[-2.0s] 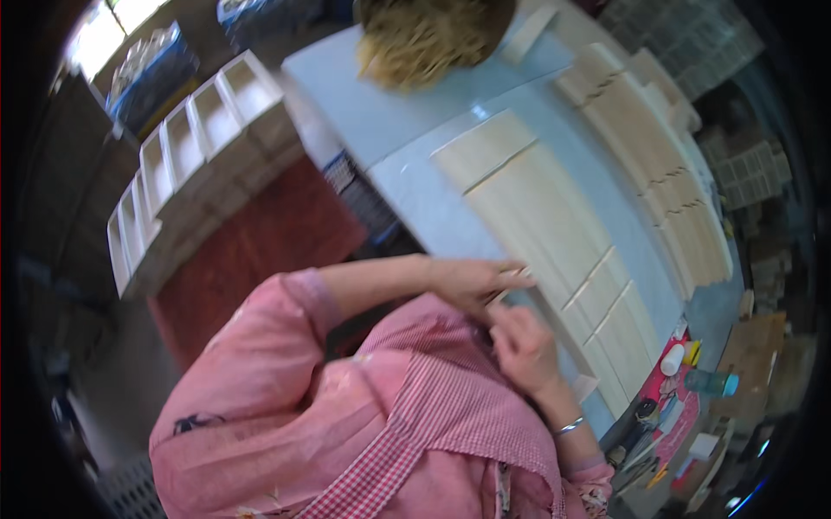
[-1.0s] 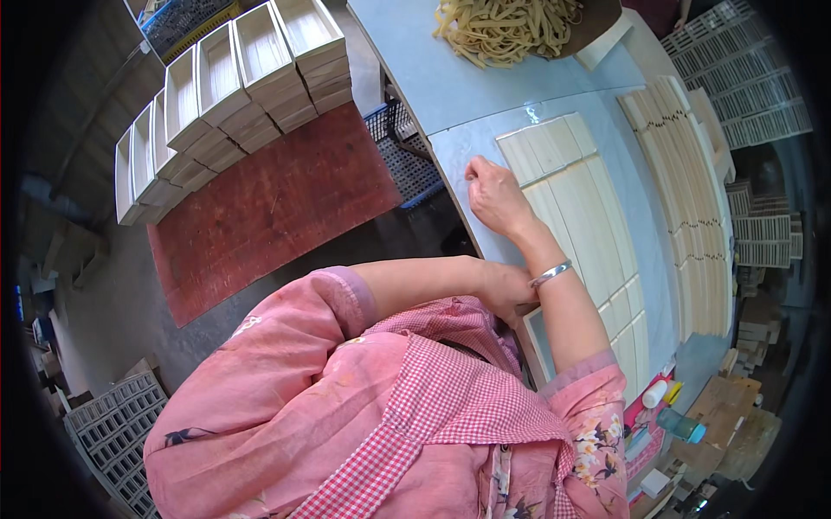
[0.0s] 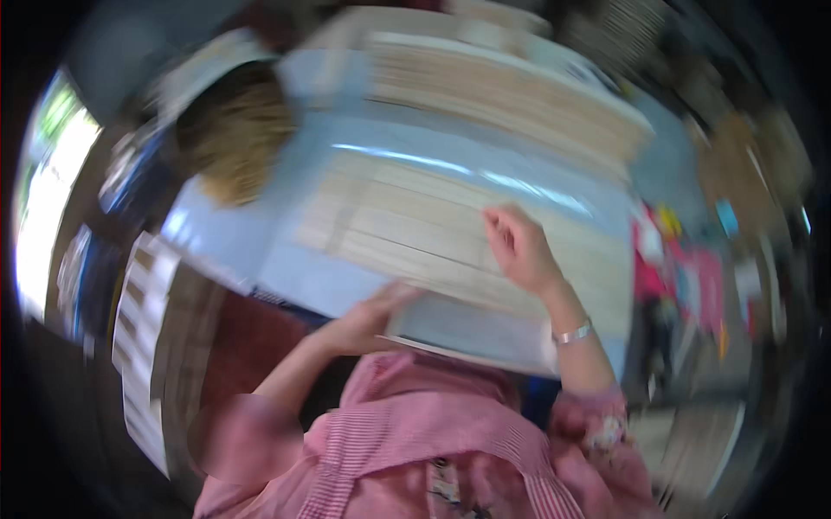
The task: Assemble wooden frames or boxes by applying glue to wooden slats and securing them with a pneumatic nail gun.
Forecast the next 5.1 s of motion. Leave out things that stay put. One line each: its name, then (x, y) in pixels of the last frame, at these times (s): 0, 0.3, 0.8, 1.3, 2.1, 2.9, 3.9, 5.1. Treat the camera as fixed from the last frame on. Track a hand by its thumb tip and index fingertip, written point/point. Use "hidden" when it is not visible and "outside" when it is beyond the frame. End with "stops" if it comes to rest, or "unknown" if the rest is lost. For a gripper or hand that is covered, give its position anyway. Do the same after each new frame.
rectangular wooden box frame: (470, 331) (458, 326) (425, 288) (555, 278) (565, 280) (197, 199) (135, 311) (140, 284)
left hand: (401, 347)/(422, 289) (378, 351)/(386, 284) (353, 365)/(325, 282) (487, 310)/(506, 248) (495, 302)/(520, 260) (226, 288)/(206, 268) (182, 378)/(177, 369) (205, 386)/(190, 362)
right hand: (492, 232)/(480, 221) (660, 281)/(659, 274) (660, 263)/(662, 262) (591, 291)/(611, 281) (505, 304)/(524, 293) (445, 281)/(441, 260) (234, 78)/(220, 54) (263, 241)/(261, 244)

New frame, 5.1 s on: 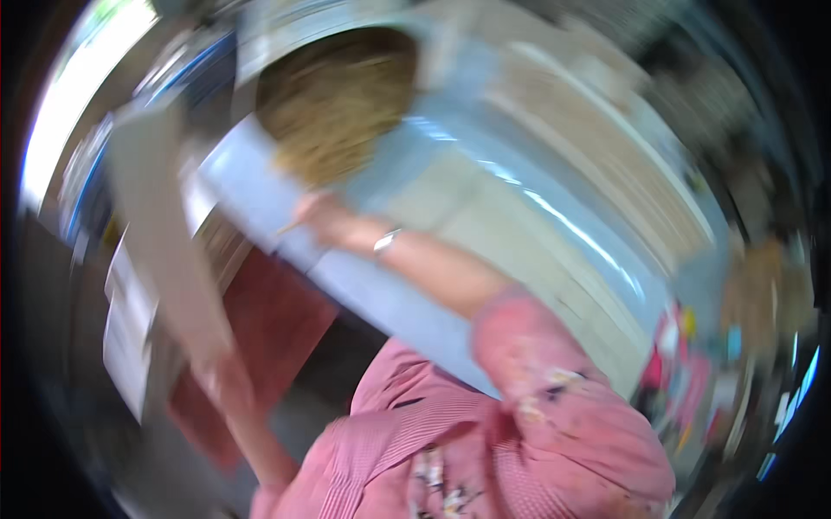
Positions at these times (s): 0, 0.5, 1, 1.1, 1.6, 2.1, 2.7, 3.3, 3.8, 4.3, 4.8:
rectangular wooden box frame: (169, 234) (503, 233) (521, 239) (534, 252) (563, 332) (540, 374) (564, 399) (562, 394) stops
tan rubber band: (288, 228) (562, 363) (583, 338) (584, 333) (622, 370) (647, 371) (634, 366) (551, 357) (550, 386) (580, 369) (516, 360)
left hand: (231, 369)/(215, 337) (390, 305)/(403, 250) (441, 327)/(431, 275) (457, 336)/(449, 277) (501, 363)/(521, 315) (482, 372)/(520, 333) (502, 392)/(538, 335) (503, 393)/(539, 344) (503, 386)/(542, 341) (495, 383)/(536, 336) (504, 391)/(543, 338)
right hand: (327, 214)/(324, 218) (556, 367)/(563, 370) (575, 356)/(579, 358) (577, 347)/(579, 350) (621, 378)/(622, 378) (642, 377)/(640, 381) (622, 376)/(621, 378) (543, 392)/(547, 391) (538, 435)/(537, 435) (598, 431)/(621, 408) (597, 406)/(616, 395)

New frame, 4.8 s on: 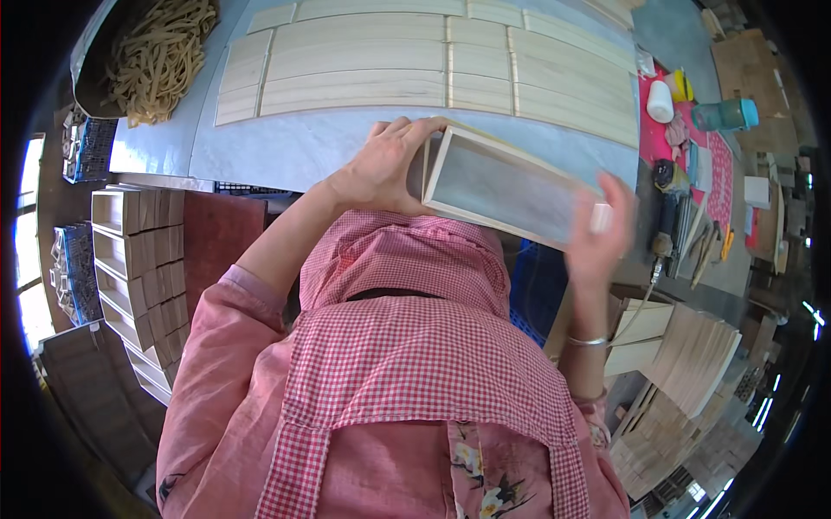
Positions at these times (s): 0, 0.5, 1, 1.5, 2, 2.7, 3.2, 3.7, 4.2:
rectangular wooden box frame: (513, 188) (531, 191) (535, 195) (526, 199) (532, 183) (535, 182) (530, 182) (530, 177) (478, 150)
left hand: (431, 209)/(448, 121) (420, 210)/(434, 143) (414, 190)/(427, 152) (407, 186)/(417, 142) (396, 125)/(407, 124) (367, 164)/(375, 129) (367, 85)/(381, 66) (434, 170)/(434, 137) (371, 155)/(376, 133)
right hand: (577, 199)/(599, 176) (450, 163)/(479, 119) (451, 164)/(476, 120) (482, 170)/(515, 125) (627, 231)/(634, 210) (627, 184)/(616, 206) (625, 181)/(613, 202) (611, 241)/(602, 226) (576, 213)/(570, 194)

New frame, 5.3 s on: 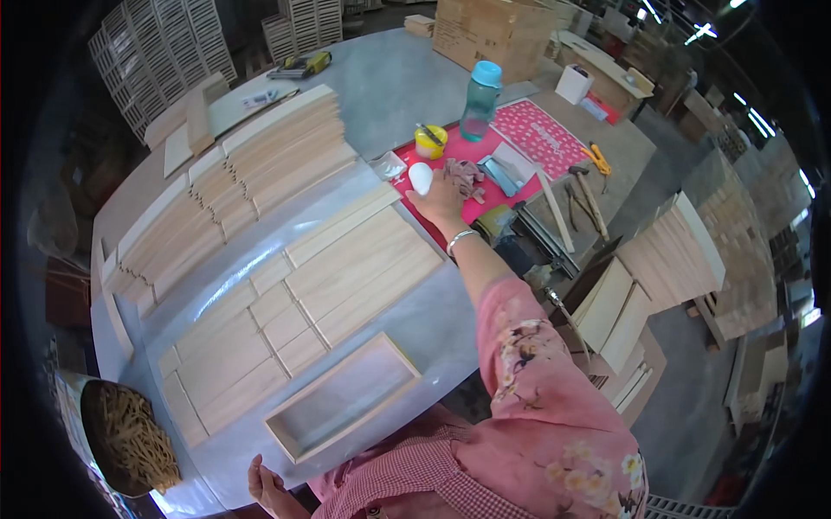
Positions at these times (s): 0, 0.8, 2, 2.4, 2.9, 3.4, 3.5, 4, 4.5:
white glue bottle with red nozzle: (421, 178) (364, 349) (318, 449) (308, 444) (289, 423) (315, 406) (326, 401) (387, 363) (440, 333)
left hand: (268, 468)/(259, 459) (275, 455)/(280, 458) (275, 473)/(283, 461) (271, 473)/(285, 468) (271, 476)/(286, 472) (269, 456)/(273, 456) (268, 448)/(268, 448) stops
right hand: (416, 191)/(433, 176) (367, 357)/(384, 310) (341, 439)/(324, 394) (330, 433)/(315, 392) (306, 411)/(299, 372) (330, 391)/(331, 351) (342, 384)/(343, 345) (401, 350)/(413, 310) (450, 319)/(465, 285)

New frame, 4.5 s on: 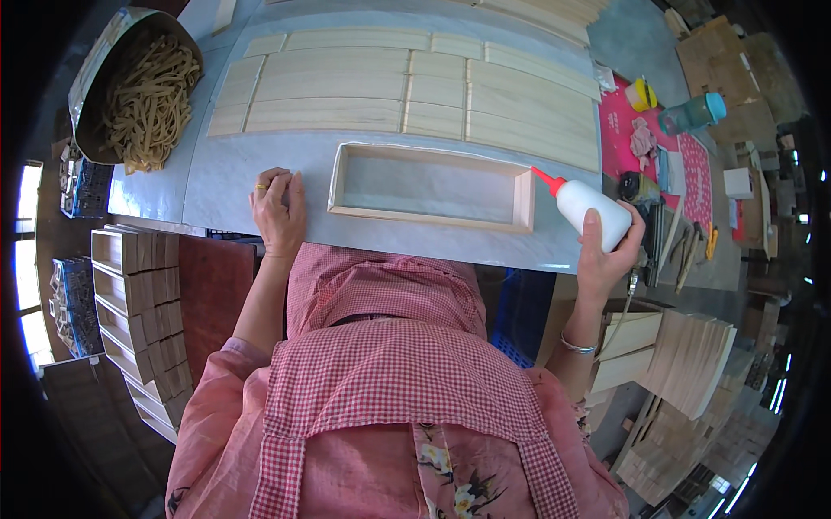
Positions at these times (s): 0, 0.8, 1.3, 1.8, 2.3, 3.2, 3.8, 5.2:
white glue bottle with red nozzle: (590, 211) (574, 258) (419, 221) (478, 233) (555, 260) (618, 258) (612, 117) (618, 116)
left hand: (298, 179)/(294, 179) (299, 179)/(294, 176) (301, 185)/(295, 186) (300, 186)/(294, 187) (297, 183)/(290, 188) (384, 272)/(395, 262) (266, 275)/(276, 262) (345, 149)/(346, 150)
right hand: (591, 213)/(620, 201) (574, 265)/(601, 242) (413, 233)/(447, 194) (475, 240)/(508, 208) (559, 265)/(587, 244) (637, 270)/(640, 257) (628, 123)/(638, 130) (618, 325)/(618, 350)

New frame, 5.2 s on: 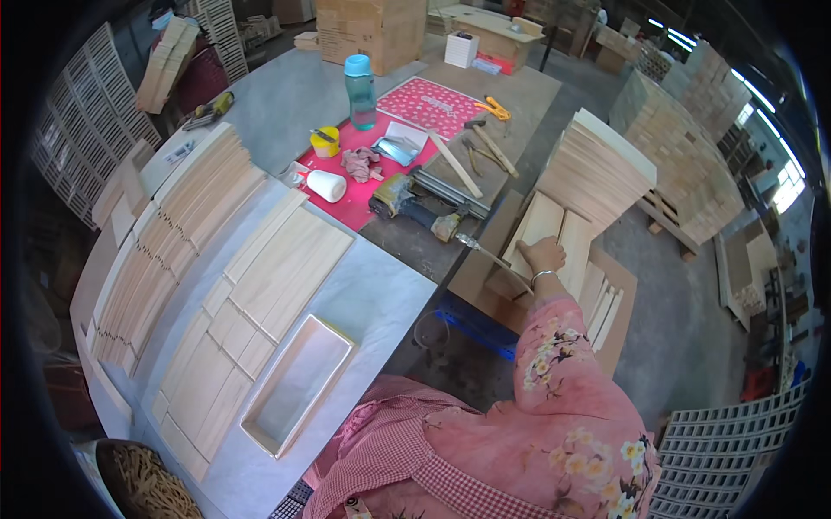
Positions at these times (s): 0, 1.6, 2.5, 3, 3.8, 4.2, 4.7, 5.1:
flat rectangular wooden panel: (535, 234) (255, 430) (265, 409) (276, 397) (271, 399) (281, 391) (296, 377) (280, 379)
left hand: (260, 412)/(264, 410) (284, 453)/(278, 454) (292, 456)/(286, 456) (292, 459)/(285, 460) (292, 461)/(289, 465) (282, 463)/(275, 464) (330, 383)/(304, 373) (341, 371)/(312, 362)
right hand: (520, 241)/(547, 245) (331, 363)/(275, 358) (330, 364)/(294, 345) (367, 341)/(368, 337) (372, 338)/(378, 338) (361, 328)/(359, 329) (354, 333)/(353, 332) (327, 323)/(322, 317)

